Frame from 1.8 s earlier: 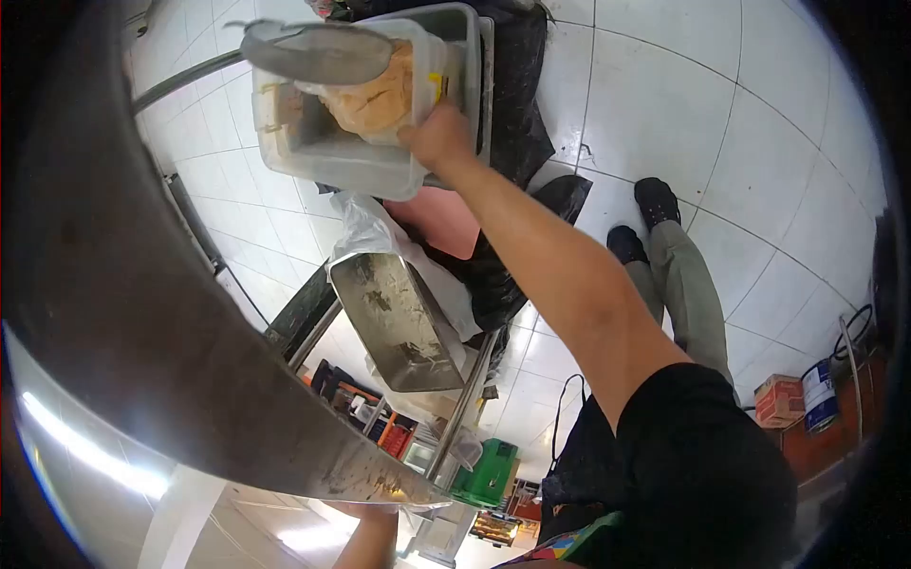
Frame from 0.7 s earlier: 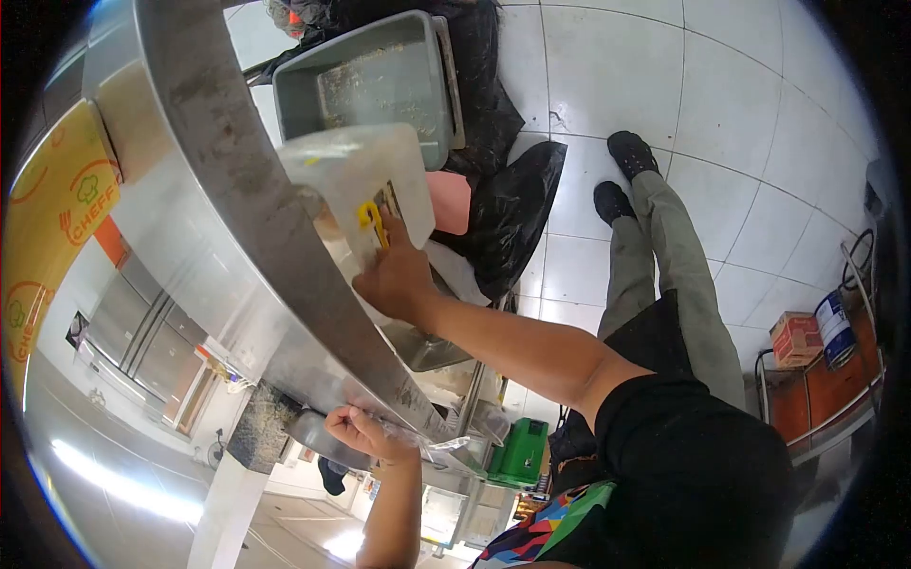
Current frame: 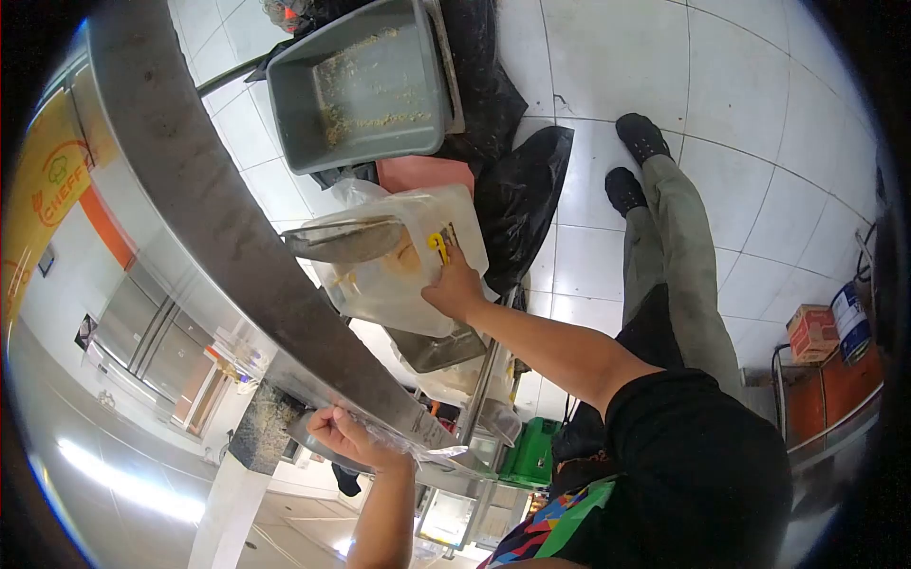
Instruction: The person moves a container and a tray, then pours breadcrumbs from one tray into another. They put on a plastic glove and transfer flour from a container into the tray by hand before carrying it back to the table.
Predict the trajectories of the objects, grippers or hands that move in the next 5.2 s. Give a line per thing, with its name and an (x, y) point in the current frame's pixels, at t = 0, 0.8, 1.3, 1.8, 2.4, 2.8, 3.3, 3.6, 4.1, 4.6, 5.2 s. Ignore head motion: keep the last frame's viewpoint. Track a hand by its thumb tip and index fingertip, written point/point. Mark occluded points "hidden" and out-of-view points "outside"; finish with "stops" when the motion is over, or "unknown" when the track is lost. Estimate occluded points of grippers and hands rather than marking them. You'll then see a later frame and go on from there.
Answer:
clear plastic container with yellow latch: (396, 262) (388, 199) (373, 175) stops
gray plastic tub: (357, 88) (357, 88) (357, 88) (348, 73) (286, 64) (282, 123) (258, 108) (275, 128) (337, 148) (472, 130) (727, 110)
clear plastic gloves: (406, 445) (406, 445) (403, 446) (399, 445) (403, 445) (404, 445) (403, 445) (405, 448) (400, 444) (401, 441) (425, 439)
left hand: (339, 417)/(339, 416) (336, 413)/(335, 412) (339, 415)/(337, 416) (340, 420)/(338, 415) (336, 419)/(337, 415) (335, 415)/(339, 415) (338, 413)/(335, 409) (336, 416)/(335, 412) (333, 417)/(337, 415) (337, 411)/(335, 413) (335, 399)/(334, 394)
right hand: (432, 290)/(447, 255) (448, 224)/(461, 198) (463, 132)/(484, 128) (424, 107)/(434, 96) (358, 76)/(346, 70) (355, 117)/(360, 114) (332, 79)/(316, 80) (356, 128)/(353, 121) (441, 186)/(442, 179) (610, 181)/(615, 176) (825, 284)/(834, 246)

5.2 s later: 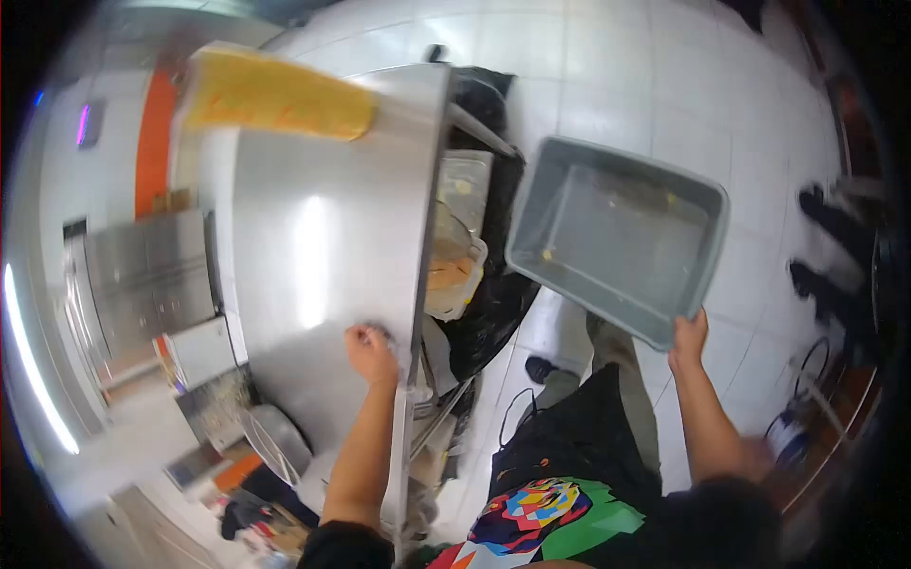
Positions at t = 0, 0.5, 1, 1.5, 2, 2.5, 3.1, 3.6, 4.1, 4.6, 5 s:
gray plastic tub: (616, 239) (494, 293) (309, 375) (297, 351) (290, 370) stops
metal pan of white batter: hidden (352, 523) (352, 523) (352, 523) (352, 523) (352, 523) (352, 523) (356, 518) (349, 524) (348, 516) (348, 503)
gray-green cloth: hidden (357, 502) (357, 502) (357, 502) (358, 501) (359, 500) (361, 495) (370, 477) (363, 489) (362, 481) (360, 465)
clear plastic gloves: (408, 384) (432, 479) (446, 526) (491, 527) (410, 517) (407, 515) (405, 520) (404, 523) (400, 528) (395, 527) (396, 513)
left hand: (369, 332)/(367, 331) (441, 465)/(438, 459) (427, 527)/(429, 525) (469, 530)/(468, 530) (386, 516)/(383, 516) (388, 517)/(392, 516) (396, 516)/(391, 512) (388, 517)/(390, 513) (384, 520)/(384, 516) (380, 518)/(380, 514) (380, 505)/(381, 500)
right hand: (677, 318)/(684, 298) (644, 413)/(649, 375) (343, 402)/(336, 388) (286, 352)/(270, 333) (391, 452)/(376, 453) (396, 440)/(397, 436) (348, 481)/(342, 473) (329, 452)/(330, 448) (323, 468)/(324, 464) (322, 455)/(323, 450) (319, 438)/(322, 435)

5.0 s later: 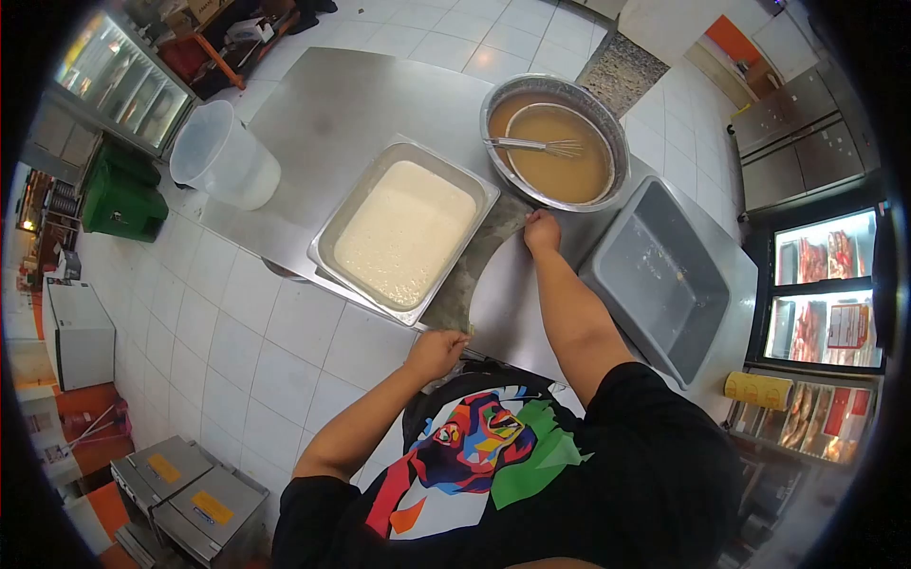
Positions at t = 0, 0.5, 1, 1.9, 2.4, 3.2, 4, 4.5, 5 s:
gray plastic tub: (658, 280) (658, 280) (658, 280) (684, 252) (696, 260) stops
metal pan of white batter: (404, 230) (436, 246) (440, 251) (440, 251) (440, 251) (440, 251) hidden hidden hidden
gray-green cloth: (475, 266) (497, 279) (501, 281) (497, 287) (497, 287) (497, 287) hidden hidden hidden
clear plastic gloves: (455, 371) (502, 381) (497, 389) (486, 404) (453, 432) (536, 460) (686, 425) (676, 439) hidden
left hand: (464, 343)/(466, 339) (510, 360)/(508, 354) (508, 369)/(506, 361) (495, 374)/(492, 373) (478, 403)/(475, 402) (565, 445)/(574, 431) (675, 430)/(690, 417) (675, 445)/(687, 425) (672, 445)/(683, 426)
right hand: (528, 215)/(533, 223) (551, 221)/(553, 226) (573, 327)/(567, 303) (682, 316)/(681, 304) (618, 404)/(639, 390) (568, 521)/(581, 514) (628, 425)/(625, 422) (630, 381)/(628, 384) (632, 382)/(629, 382)

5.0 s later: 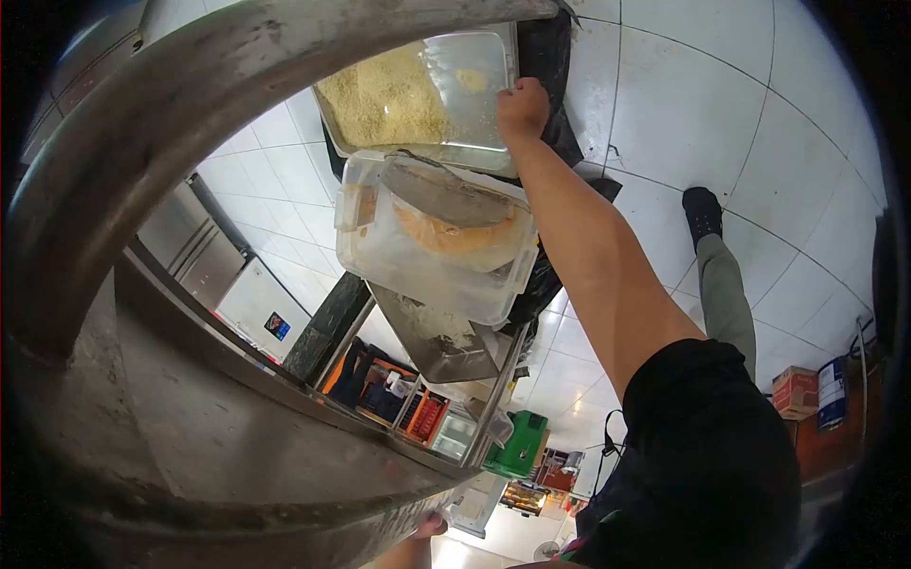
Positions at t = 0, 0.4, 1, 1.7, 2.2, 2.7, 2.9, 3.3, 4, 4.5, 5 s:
metal tray of breadcrumbs: (420, 100) (408, 98) (345, 115) (317, 132) (328, 227) (414, 344) (494, 377) (687, 472) (631, 560) (501, 488) (417, 486)
clear plastic gloves: hidden hidden hidden (403, 519) (412, 524) (412, 527) (406, 524) (401, 531) (524, 500) (515, 496) (506, 485)
left hand: (460, 521)/(403, 502) (458, 520)/(400, 501) (448, 518)/(392, 500) (444, 523)/(393, 508) (449, 526)/(391, 511) (448, 529)/(395, 507) (446, 524)/(390, 508) (440, 522)/(395, 521) (508, 510)/(524, 479) (480, 490)/(485, 485) (477, 481)/(477, 477)
right hand: (511, 90)/(517, 88) (472, 99)/(469, 87) (376, 127)/(374, 127) (393, 172)/(403, 168) (414, 287)/(436, 284) (505, 350)/(504, 325) (592, 354)/(589, 321) (774, 443)/(778, 405) (760, 546)/(781, 518) (632, 556)/(628, 523) (426, 534)/(413, 516)

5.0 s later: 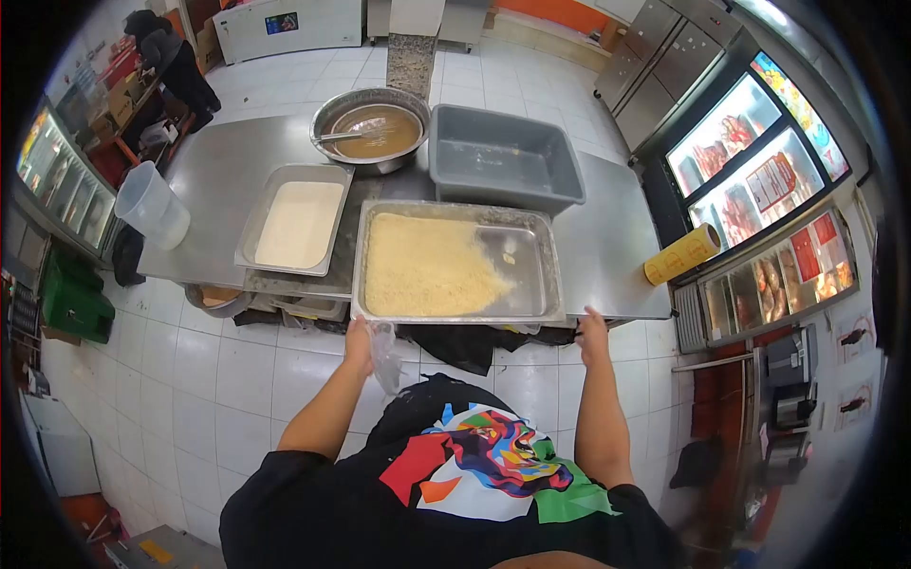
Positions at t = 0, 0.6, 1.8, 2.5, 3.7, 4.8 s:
metal tray of breadcrumbs: (455, 263) (446, 253) (464, 247) (464, 247) (460, 260) (458, 278)
clear plastic gloves: (384, 356) (360, 339) hidden (453, 418) (345, 336) (353, 321)
left hand: (360, 316)/(370, 316) (348, 290)/(359, 297) (309, 443)/(337, 455) (429, 373)/(426, 380) (331, 296)/(323, 297) (344, 290)/(342, 292)
right hand: (582, 316)/(584, 308) (537, 455)/(533, 454) (545, 204)/(549, 183) (501, 204)/(497, 177) (536, 273)/(549, 260) (365, 207)/(366, 207)

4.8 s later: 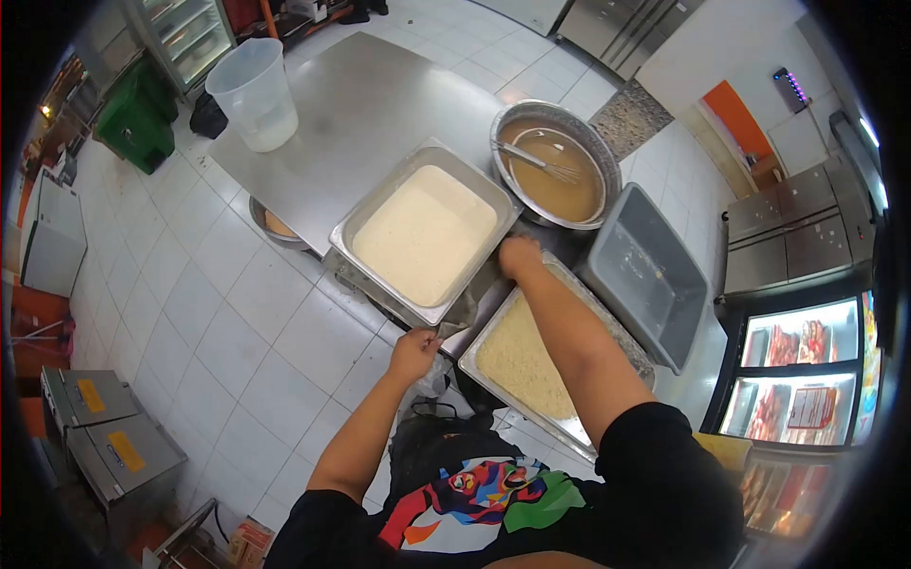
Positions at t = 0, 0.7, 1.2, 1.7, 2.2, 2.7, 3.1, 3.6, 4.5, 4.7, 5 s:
metal pan of white batter: (426, 233) (436, 242) (450, 247) (450, 247) hidden hidden hidden hidden hidden hidden hidden
gray-green cloth: (465, 306) (487, 302) (514, 293) (514, 293) hidden hidden hidden hidden hidden hidden hidden
clear plastic gloves: (431, 380) (435, 390) (412, 426) (572, 477) outside outside outside outside outside outside outside
left hand: (439, 342)/(435, 339) (452, 356)/(446, 355) (437, 396)/(429, 394) (587, 477)/(597, 475) outside outside outside outside outside outside outside
right hand: (507, 255)/(506, 252) (531, 254)/(532, 247) (584, 329)/(587, 313) (564, 498)/(578, 470) outside outside outside outside outside outside outside

